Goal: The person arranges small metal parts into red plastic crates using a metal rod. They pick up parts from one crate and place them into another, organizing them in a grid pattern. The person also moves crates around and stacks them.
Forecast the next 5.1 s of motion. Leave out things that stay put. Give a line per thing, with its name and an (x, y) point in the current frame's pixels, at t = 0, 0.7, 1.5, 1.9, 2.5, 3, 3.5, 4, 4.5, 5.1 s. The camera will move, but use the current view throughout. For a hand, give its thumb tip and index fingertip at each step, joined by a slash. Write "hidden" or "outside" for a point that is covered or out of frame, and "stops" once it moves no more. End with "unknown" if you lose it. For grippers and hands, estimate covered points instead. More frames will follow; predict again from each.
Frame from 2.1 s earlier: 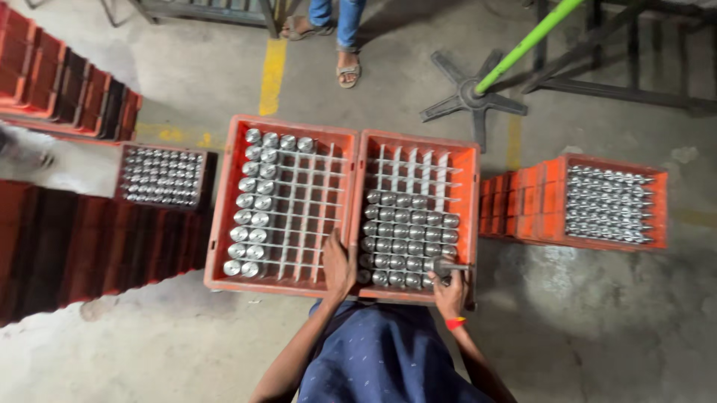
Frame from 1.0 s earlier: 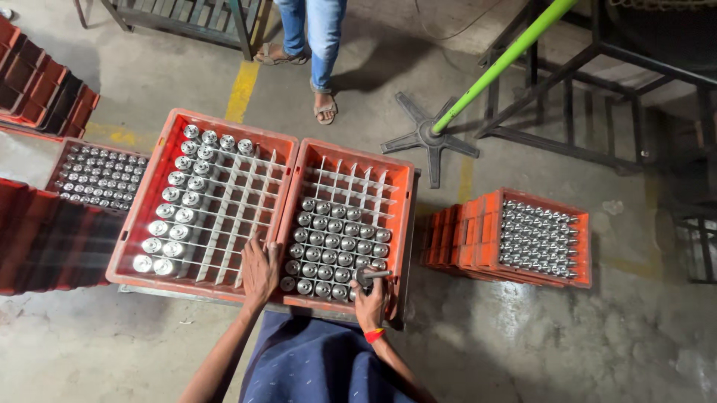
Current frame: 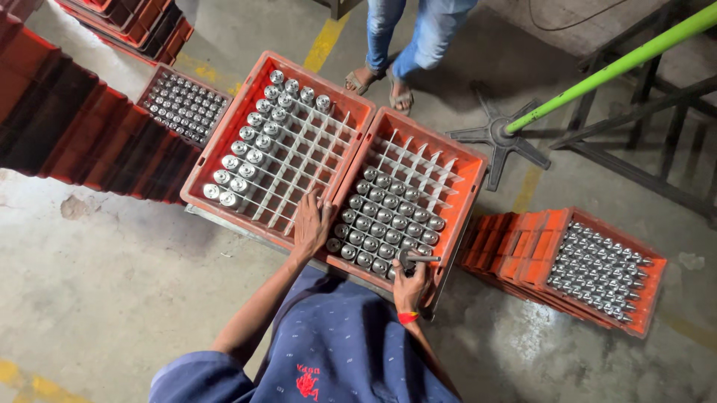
metal gauge rod with collar: (417, 259) (414, 256) (437, 253) (440, 258) (436, 251) (422, 235) (434, 244) (453, 249) (448, 254) (440, 253)
shiny metal cylinder: (323, 102) (323, 102) (323, 102) (322, 97) (327, 138) (377, 243) (379, 242) (432, 204) (429, 198) (429, 198)
shiny metal cylinder: (307, 94) (307, 94) (307, 94) (307, 94) (307, 94) (307, 94) (307, 94) (307, 94) (307, 95) (314, 115)
left hand: (328, 202)/(317, 188) (333, 203)/(319, 186) (322, 151)/(306, 134) (331, 103)/(318, 85) (327, 147)/(327, 148) (382, 260)/(382, 241) (388, 259)/(384, 235) (411, 213)/(426, 201) (303, 110)/(297, 85) (328, 138)/(310, 116)
right hand: (393, 259)/(410, 252) (392, 259)/(406, 249) (421, 257)/(422, 245) (425, 263)/(425, 251) (417, 255)/(420, 241) (399, 254)/(403, 232) (414, 251)/(417, 247) (432, 253)/(435, 250) (430, 258)/(436, 249) (420, 256)/(423, 246)

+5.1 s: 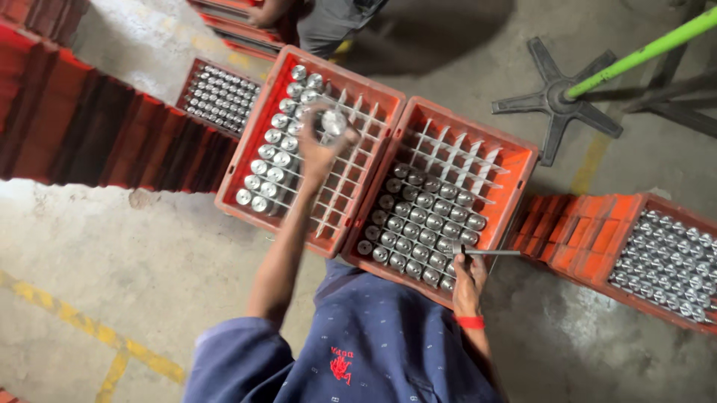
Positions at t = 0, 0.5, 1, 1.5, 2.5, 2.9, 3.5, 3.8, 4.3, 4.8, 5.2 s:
metal gauge rod with collar: (478, 252) (452, 240) (440, 245) (516, 260) (495, 251) (478, 250) (455, 230) (441, 247) (499, 243) (483, 253) (477, 241)
shiny metal cylinder: (333, 122) (408, 249) (406, 260) (459, 203) (483, 208) stops
shiny metal cylinder: (260, 204) (260, 204) (260, 204) (260, 204) (257, 201) (247, 201) (391, 243) (399, 257) (406, 178) (408, 156) (408, 156)
left hand: (352, 139)/(333, 116) (408, 258)/(411, 241) (408, 275)/(409, 261) (456, 210)/(450, 178) (257, 198)/(246, 181) (264, 200)/(241, 189) (391, 249)/(390, 231) (402, 263)/(403, 244) (394, 190)/(400, 164) (365, 187)/(370, 174) (242, 180)/(234, 177)
right hand: (456, 255)/(460, 244) (433, 250)/(439, 233) (421, 266)/(423, 244) (496, 260)/(498, 254) (472, 256)/(478, 247) (455, 257)/(460, 251) (432, 245)/(437, 228) (419, 264)/(426, 241) (472, 245)/(479, 238) (459, 257)/(466, 245) (451, 250)/(460, 240)

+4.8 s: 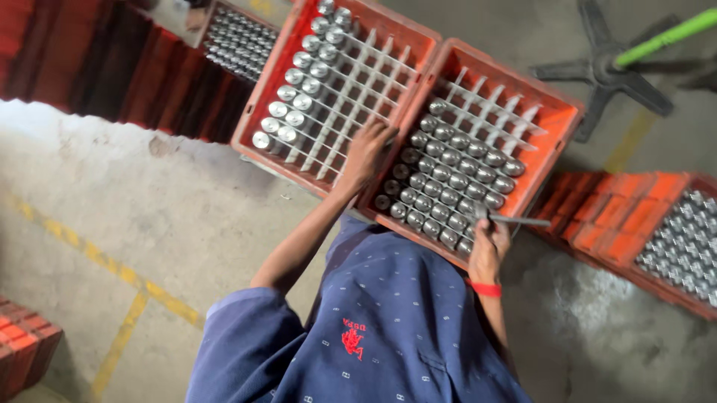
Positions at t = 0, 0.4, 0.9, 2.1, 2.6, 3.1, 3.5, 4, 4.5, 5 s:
metal gauge rod with collar: (505, 218) (500, 205) (485, 204) (517, 212) (509, 216) (496, 216) (479, 193) (463, 209) (513, 219) (512, 226)
shiny metal cylinder: (261, 140) (275, 137) (293, 132) (449, 112) stops
shiny metal cylinder: (287, 133) (287, 133) (287, 133) (287, 133) (283, 132) (270, 126) (415, 195) (424, 218) (466, 126) (469, 125)
left hand: (388, 141)/(394, 127) (261, 127)/(253, 123) (323, 129)/(315, 128) (436, 128)/(457, 105) (277, 132)/(276, 115) (291, 131)/(276, 118) (414, 203)/(418, 185) (429, 233)/(426, 210) (453, 134)/(482, 119) (269, 116)/(263, 101)
right hand: (479, 221)/(488, 210) (472, 213)/(482, 203) (460, 216)/(466, 201) (492, 214)/(496, 205) (482, 219)/(490, 215) (473, 220)/(479, 211) (451, 204)/(461, 188) (440, 221)/(446, 205) (489, 222)/(495, 213) (486, 229)/(491, 224)

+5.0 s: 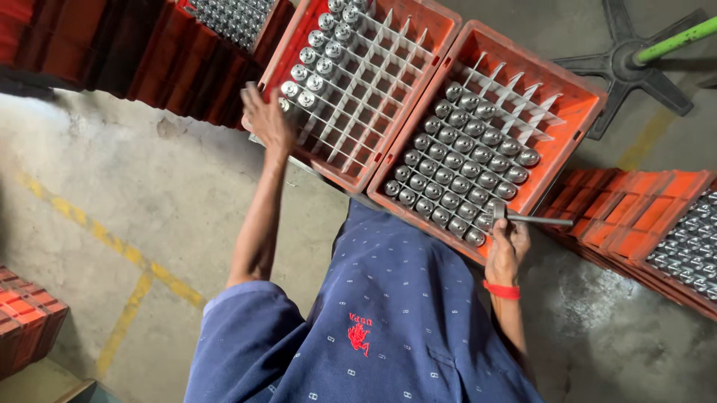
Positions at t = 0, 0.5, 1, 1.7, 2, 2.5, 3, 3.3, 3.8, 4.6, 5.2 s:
metal gauge rod with collar: (524, 218) (499, 215) (486, 199) (542, 216) (519, 221) (511, 204) (484, 205) (485, 201) (478, 220) (525, 224) (516, 211)
shiny metal cylinder: (282, 104) (272, 102) (439, 201) (499, 129) (503, 123) stops
shiny metal cylinder: (306, 98) (306, 98) (306, 98) (306, 98) (306, 98) (304, 97) (368, 137) (439, 203) (441, 218) (523, 137) (519, 134)
left hand: (280, 99)/(274, 83) (287, 113)/(271, 96) (425, 213)/(434, 194) (479, 137)/(502, 116) (449, 139)/(465, 123) (307, 99)/(297, 84) (384, 141)/(387, 144) (433, 217)/(430, 202) (432, 236)/(440, 215) (474, 153)/(504, 133) (291, 90)/(279, 75)
right hand: (497, 221)/(503, 215) (474, 222)/(482, 211) (457, 208)/(466, 193) (514, 215)/(521, 207) (494, 221)/(501, 209) (484, 208)/(489, 201) (459, 213)/(465, 200) (457, 211)/(465, 195) (451, 232)/(460, 215) (497, 222)/(504, 214) (488, 214)/(497, 203)

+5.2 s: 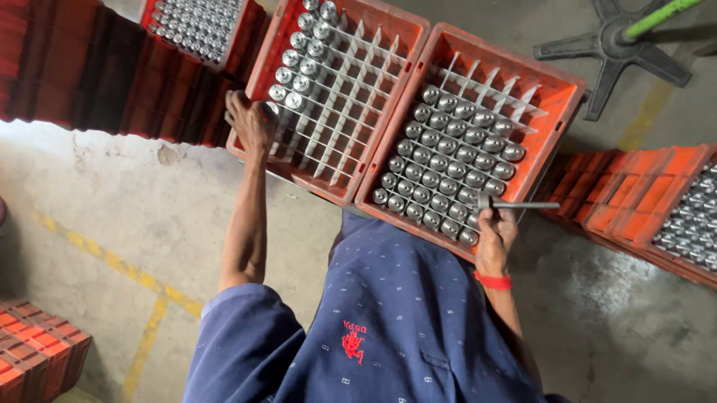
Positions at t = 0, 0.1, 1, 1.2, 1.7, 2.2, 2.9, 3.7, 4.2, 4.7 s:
metal gauge rod with collar: (511, 205) (507, 211) (469, 217) (497, 210) (520, 218) (518, 210) (500, 206) (469, 202) (535, 194) (509, 215)
shiny metal cylinder: (269, 110) (265, 109) (427, 227) (433, 213) (521, 135) stops
shiny metal cylinder: (294, 100) (294, 100) (294, 100) (294, 100) (294, 100) (295, 98) (285, 114) (431, 206) (436, 81) (439, 77)
left hand: (275, 107)/(262, 95) (276, 113)/(254, 99) (422, 246)/(425, 233) (436, 232)/(436, 210) (488, 156)/(529, 131) (303, 107)/(292, 77) (310, 116)/(293, 108) (427, 218)/(425, 197) (420, 96)/(437, 69) (309, 99)/(307, 73)
right hand: (482, 211)/(490, 199) (479, 219)/(486, 208) (443, 239)/(445, 218) (474, 217)/(476, 204) (491, 223)/(499, 211) (490, 216)/(497, 205) (475, 211)/(479, 201) (439, 215)/(449, 199) (504, 196)/(512, 186) (481, 219)/(488, 208)

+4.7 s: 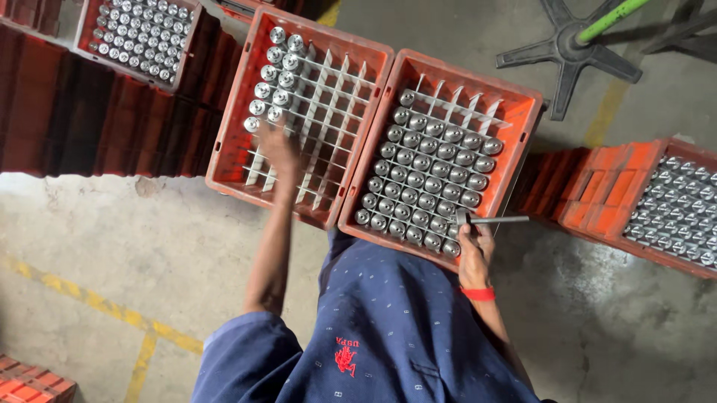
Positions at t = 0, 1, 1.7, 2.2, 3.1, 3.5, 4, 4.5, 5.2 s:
metal gauge rod with collar: (487, 221) (454, 201) (510, 208) (485, 229) (454, 196) (443, 218) (510, 206) (496, 226) (456, 203)
shiny metal cylinder: (252, 124) (408, 215) (407, 100) (413, 77) stops
shiny metal cylinder: (276, 114) (276, 114) (276, 114) (276, 114) (378, 181) (406, 226) (423, 105) stops
shiny metal cylinder: (258, 107) (258, 107) (258, 107) (258, 107) (258, 107) (258, 107) (258, 107) (256, 104) (330, 154)
left hand: (285, 125)/(280, 101) (410, 227)/(408, 206) (396, 124)/(404, 91) (321, 122)/(325, 100) (390, 192)/(386, 177) (408, 242)/(411, 223) (414, 114)/(426, 90) (279, 110)/(258, 83) (356, 159)/(352, 166)
right hand: (462, 226)/(468, 215) (429, 218)/(434, 202) (480, 213)/(489, 200) (461, 235)/(465, 223) (429, 209)/(434, 195) (418, 236)/(424, 215) (483, 210)/(487, 201) (471, 231)/(476, 221) (432, 215)/(437, 200)

